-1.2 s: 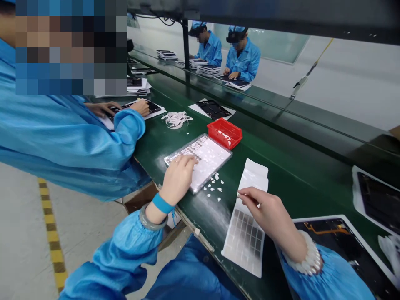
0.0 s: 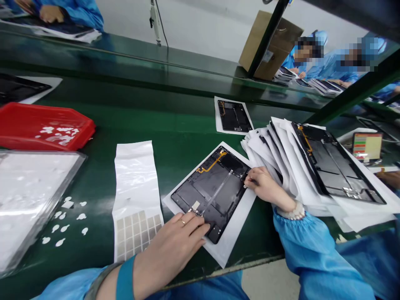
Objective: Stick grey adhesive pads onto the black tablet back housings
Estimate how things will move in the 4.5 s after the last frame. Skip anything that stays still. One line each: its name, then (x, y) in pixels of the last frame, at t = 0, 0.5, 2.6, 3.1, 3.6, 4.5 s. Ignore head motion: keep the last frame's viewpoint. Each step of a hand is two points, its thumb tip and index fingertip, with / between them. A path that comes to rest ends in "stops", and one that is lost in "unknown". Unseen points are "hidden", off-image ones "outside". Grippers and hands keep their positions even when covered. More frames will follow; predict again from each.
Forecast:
black tablet back housing on white liner: (211, 192) (209, 192) (75, 109) stops
black tablet back housing on white liner: (334, 163) (334, 163) (225, 148) (215, 194) (206, 194) (206, 194)
white sheet of grey adhesive pads: (138, 200) (138, 200) (138, 200) (140, 208) (146, 206) (136, 213)
left hand: (203, 235)/(209, 229) (201, 235)/(206, 230) (108, 228)/(122, 225) (145, 215)/(144, 210) (147, 205)/(141, 207) (172, 212)/(169, 224)
right hand: (246, 181)/(245, 186) (245, 182)/(247, 179) (236, 159)/(234, 156) (228, 226)/(227, 213) (147, 208)/(148, 210) (176, 209)/(181, 208)

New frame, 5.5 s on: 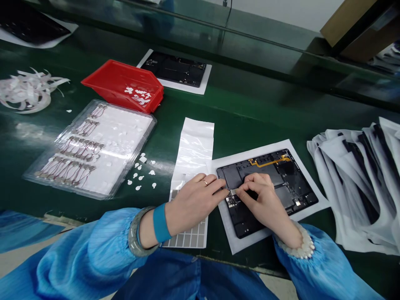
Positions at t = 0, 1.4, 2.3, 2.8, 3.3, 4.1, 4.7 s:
small wired component: hidden hidden hidden hidden (56, 167) (101, 172) (111, 171)
left hand: (220, 195)/(226, 193) (229, 202)/(232, 194) (233, 206)/(238, 193) (82, 171)/(81, 173) (51, 165)/(65, 167) (93, 178)/(102, 176) (103, 176)/(114, 174)
right hand: (238, 189)/(239, 198) (261, 182)/(258, 186) (254, 186)/(252, 188) unknown

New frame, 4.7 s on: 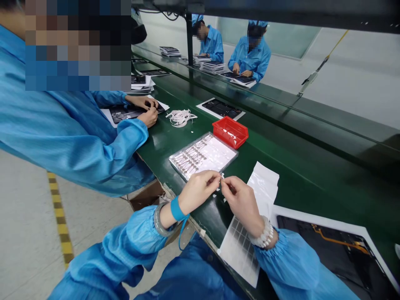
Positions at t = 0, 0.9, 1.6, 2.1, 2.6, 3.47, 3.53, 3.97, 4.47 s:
black tablet back housing on white liner: (331, 254) (331, 254) (331, 254) (315, 259) (316, 161) (289, 148) stops
small wired component: (222, 177) (333, 272) (380, 294) hidden hidden hidden hidden hidden hidden
left hand: (217, 177)/(219, 179) (316, 283)/(312, 265) (304, 282)/(303, 282) (296, 279)/(291, 277) (282, 271)/(294, 269) (294, 282)/(305, 274) (294, 283)/(304, 273) (294, 283)/(300, 273) outside/(320, 294)
right hand: (224, 184)/(221, 188) (351, 278)/(345, 284) outside (396, 270)/(393, 278) (383, 171)/(390, 167) unknown

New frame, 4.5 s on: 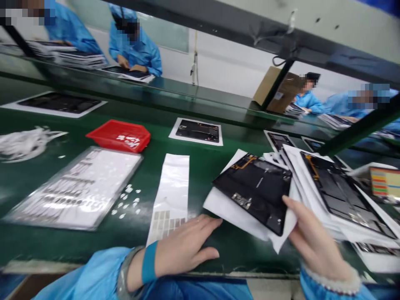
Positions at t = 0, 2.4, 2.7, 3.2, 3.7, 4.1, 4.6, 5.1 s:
black tablet back housing on white liner: (255, 190) (231, 200) stops
white sheet of grey adhesive pads: (171, 200) (179, 207) (178, 207) (180, 200) (179, 201) (174, 203) (175, 199) (175, 199)
grey adhesive pad: hidden hidden hidden hidden hidden hidden (214, 208) (209, 215)
right hand: (279, 197)/(274, 191) (187, 202)/(188, 196) (181, 204)/(181, 204) (185, 199)/(183, 201) (183, 201)/(179, 204) (175, 203)/(177, 205) (215, 204)/(219, 209) (213, 210)/(214, 217)

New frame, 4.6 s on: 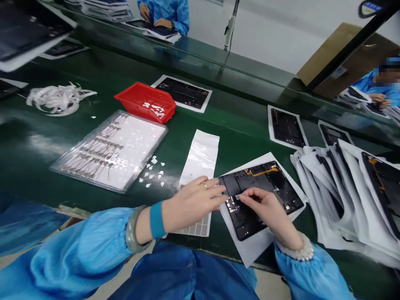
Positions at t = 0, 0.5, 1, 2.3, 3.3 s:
grey adhesive pad: (238, 197) (232, 203) (231, 202) hidden (233, 202)
left hand: (218, 202)/(223, 198) (223, 206)/(226, 208) (223, 206)/(226, 207) (227, 213)/(231, 204) (229, 214)/(235, 198)
right hand: (241, 194)/(243, 199) (237, 198)/(236, 205) (236, 198)/(235, 205) (248, 191)/(245, 192) (247, 191)/(246, 194)

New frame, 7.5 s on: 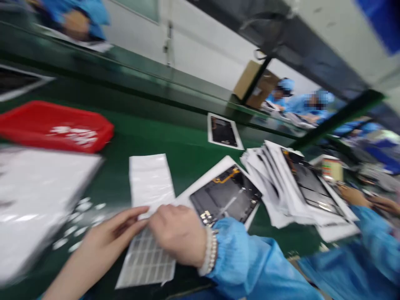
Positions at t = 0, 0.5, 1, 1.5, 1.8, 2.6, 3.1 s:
grey adhesive pad: hidden hidden (198, 220) (210, 213) (209, 213) (209, 212) hidden
left hand: (142, 225)/(144, 214) (155, 233)/(150, 210) (194, 223)/(190, 234) (199, 222)/(203, 219) (198, 222)/(203, 218) (199, 223)/(209, 212) (207, 219)/(208, 217)
right hand: (153, 225)/(156, 226) (184, 217)/(190, 222) (200, 217)/(203, 218) (213, 206)/(215, 215) (212, 206)/(215, 214) (212, 206)/(215, 214) (218, 197)/(217, 200)

